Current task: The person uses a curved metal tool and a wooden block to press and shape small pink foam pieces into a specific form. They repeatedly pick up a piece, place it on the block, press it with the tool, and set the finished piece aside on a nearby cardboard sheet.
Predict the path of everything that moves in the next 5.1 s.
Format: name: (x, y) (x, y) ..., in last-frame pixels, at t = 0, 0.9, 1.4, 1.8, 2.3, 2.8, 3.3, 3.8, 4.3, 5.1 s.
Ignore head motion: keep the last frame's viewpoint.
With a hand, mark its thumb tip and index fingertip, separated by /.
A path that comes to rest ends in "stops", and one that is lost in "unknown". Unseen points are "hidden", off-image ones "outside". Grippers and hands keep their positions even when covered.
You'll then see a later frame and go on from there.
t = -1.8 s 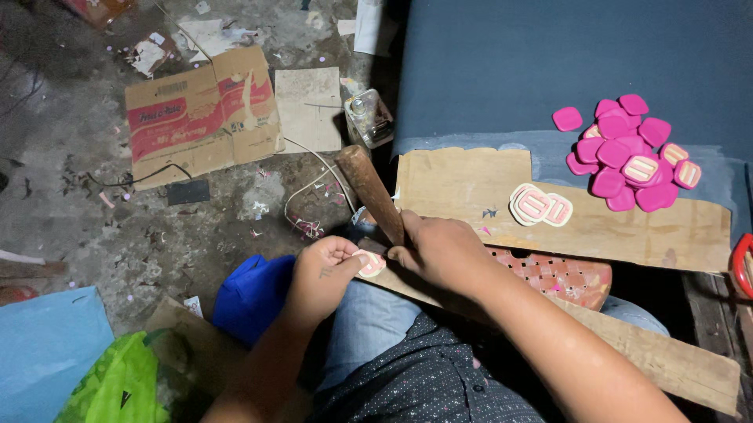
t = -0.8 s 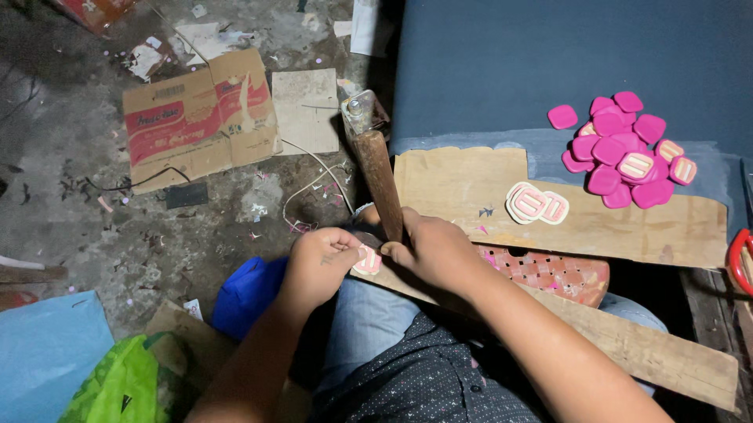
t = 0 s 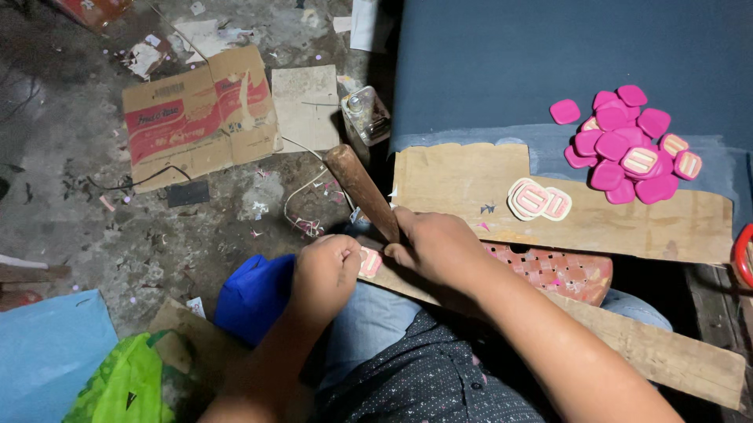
wooden-handled metal hammer: (368, 197) (382, 208) (380, 208) (386, 211) (383, 205) (382, 217) (368, 197) (372, 192) (379, 202) (382, 195)
right hand: (389, 252)/(402, 228) (394, 260)/(412, 238) (394, 261)/(411, 237) (396, 262)/(413, 239) (391, 259)/(409, 237) (394, 265)/(412, 243) (384, 253)/(400, 232) stops

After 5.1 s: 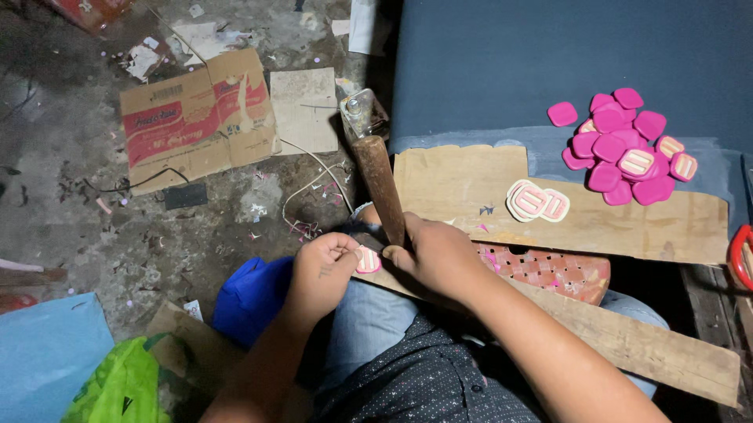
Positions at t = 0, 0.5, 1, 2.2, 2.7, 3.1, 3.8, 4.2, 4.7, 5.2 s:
wooden-handled metal hammer: (381, 196) (385, 216) (379, 210) (352, 227) (363, 241) (551, 286) (596, 332) (547, 313) (506, 291) (555, 306)
pink foam piece with cream back: (366, 260) (368, 261) (367, 265) (365, 266) (373, 270) (370, 264) (469, 300) stops
left hand: (357, 255)/(362, 253) (360, 261)/(362, 256) (358, 258)/(363, 258) (369, 267)/(359, 266) (373, 270)/(356, 263) (373, 271)/(368, 260) (470, 318)/(470, 305) (465, 321)/(470, 309) (452, 322)/(468, 310) (465, 322)/(468, 309)
right hand: (390, 254)/(403, 231) (394, 265)/(410, 242) (392, 263)/(408, 242) (387, 262)/(401, 243) (400, 269)/(410, 249) (496, 275)/(503, 248) (568, 376)/(562, 328) (529, 343)/(528, 321) (515, 334)/(515, 306) (541, 331)/(539, 297)

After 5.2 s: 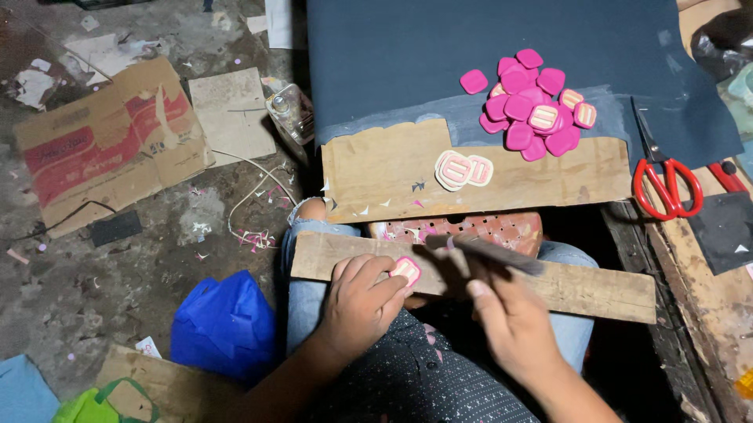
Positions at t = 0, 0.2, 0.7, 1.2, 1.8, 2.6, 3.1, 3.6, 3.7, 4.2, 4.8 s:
wooden-handled metal hammer: (484, 261) (473, 263) (469, 254) (446, 273) (454, 268) (470, 266) (466, 261) (491, 279) (454, 287) (503, 260) (527, 258)
pink foam piece with cream back: (406, 271) (406, 271) (408, 271) (408, 273) (413, 278) (416, 272) (414, 273) (417, 275) (414, 275) (408, 276) (416, 289)
left hand: (405, 294)/(405, 280) (408, 293)/(407, 282) (407, 293)/(409, 283) (419, 297)/(416, 279) (411, 294)/(411, 283) (422, 295)/(413, 283) (415, 293)/(413, 284) (424, 302)/(419, 286) (423, 303)/(420, 286) (407, 277)/(416, 277) (422, 287)/(425, 290)
right hand: (474, 287)/(469, 255) (470, 299)/(466, 272) (475, 288)/(469, 263) (456, 301)/(454, 280) (462, 300)/(458, 288) (473, 294)/(470, 272) (471, 295)/(466, 265) (472, 308)/(470, 284) (460, 317)/(462, 302) (509, 290)/(499, 263) (517, 287)/(502, 268)

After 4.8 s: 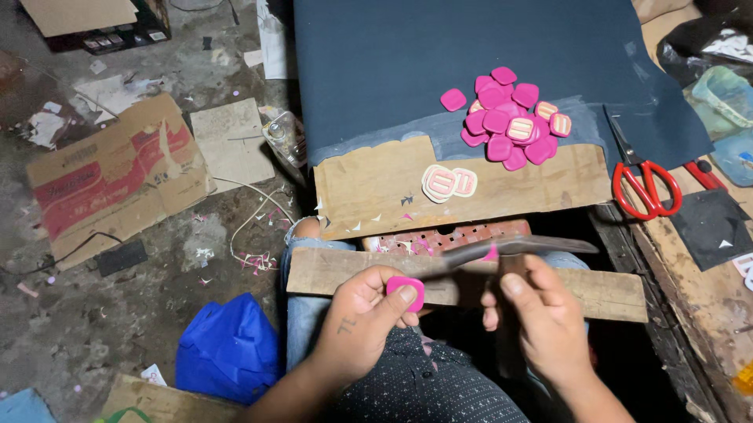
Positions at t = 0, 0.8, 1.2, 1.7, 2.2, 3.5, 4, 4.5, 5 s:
wooden-handled metal hammer: (511, 258) (501, 259) (529, 260) (479, 275) (511, 276) (516, 307) stops
pink foam piece with cream back: (405, 294) (397, 271) (401, 282) (406, 278) (404, 281) (462, 233) (502, 120) stops
pink foam piece with cream back: (465, 182) (465, 182) (465, 182) (465, 182) (465, 182) (465, 182) (461, 180) (468, 192) (404, 243)
left hand: (410, 292)/(414, 295) (397, 279)/(387, 260) (400, 281)/(394, 263) (407, 280)/(408, 267) (399, 278)/(402, 270) (413, 273)/(410, 246) (394, 254)/(395, 238) (392, 258)/(392, 240) (393, 252)/(403, 246)
right hand: (502, 287)/(488, 270) (497, 282)/(488, 265) (505, 293)/(497, 277) (478, 301)/(470, 281) (498, 300)/(489, 284) (471, 234)/(469, 235) (453, 198)/(462, 166) (459, 199)/(477, 189) (422, 269)/(425, 247)

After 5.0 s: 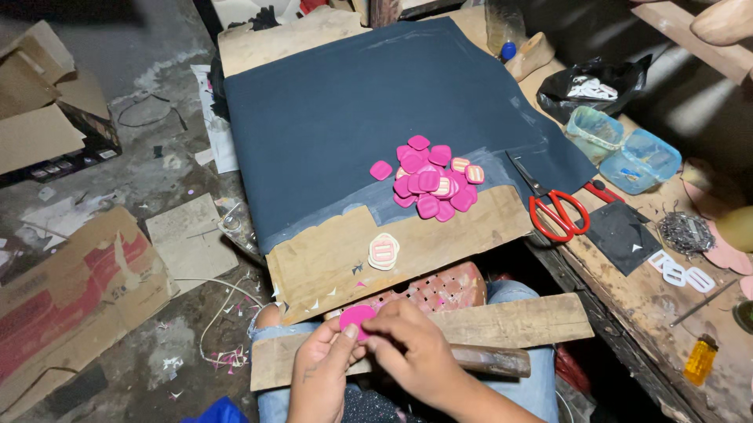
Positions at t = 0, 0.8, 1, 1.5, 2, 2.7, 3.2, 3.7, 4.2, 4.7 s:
pink foam piece with cream back: (358, 320) (365, 354) (362, 357) (362, 359) (362, 356) (362, 356) (363, 359) (357, 359) (361, 356) (361, 372)
left hand: (351, 330)/(361, 320) (370, 361)/(376, 352) (369, 361)/(376, 351) (375, 359)/(377, 357) (370, 361)/(373, 354) (375, 364)/(374, 347) (373, 365)/(377, 364) (366, 361)/(366, 351) (370, 364)/(374, 356) (371, 374)/(375, 373)
right hand: (377, 343)/(375, 320) (389, 338)/(387, 343) (391, 345)/(385, 339) (392, 344)/(389, 339) (390, 342)/(388, 346) (396, 339)/(394, 347) (397, 343)/(389, 344) (389, 347)/(385, 350) (391, 345)/(384, 343) (390, 352)/(386, 358)

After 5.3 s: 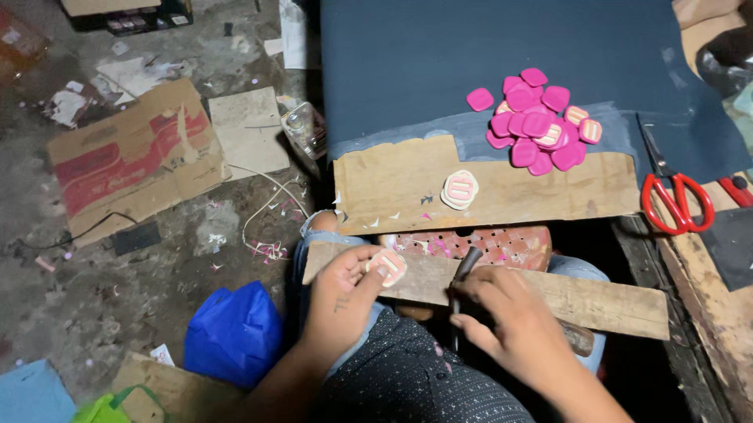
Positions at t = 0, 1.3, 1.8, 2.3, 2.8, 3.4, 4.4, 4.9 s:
wooden-handled metal hammer: (464, 294) (294, 179) (294, 211) (316, 198) (311, 211) (309, 199) (311, 205) (317, 210)
pink foam piece with cream back: (386, 267) (314, 258) (312, 267) (315, 265) (313, 265) (316, 269) stops
left hand: (384, 268)/(388, 255) (306, 257)/(311, 251) (305, 262)/(308, 259) (303, 255)/(307, 253) (301, 257)/(301, 254) (308, 259)/(309, 256) (302, 263)/(306, 261) (304, 265)/(308, 263)
right hand: (460, 324)/(466, 288) (324, 233)/(337, 206) (327, 258)/(342, 233) (333, 254)/(352, 231) (333, 258)/(351, 236) (330, 255)/(345, 229) (330, 259)/(346, 233) (334, 261)/(350, 236)

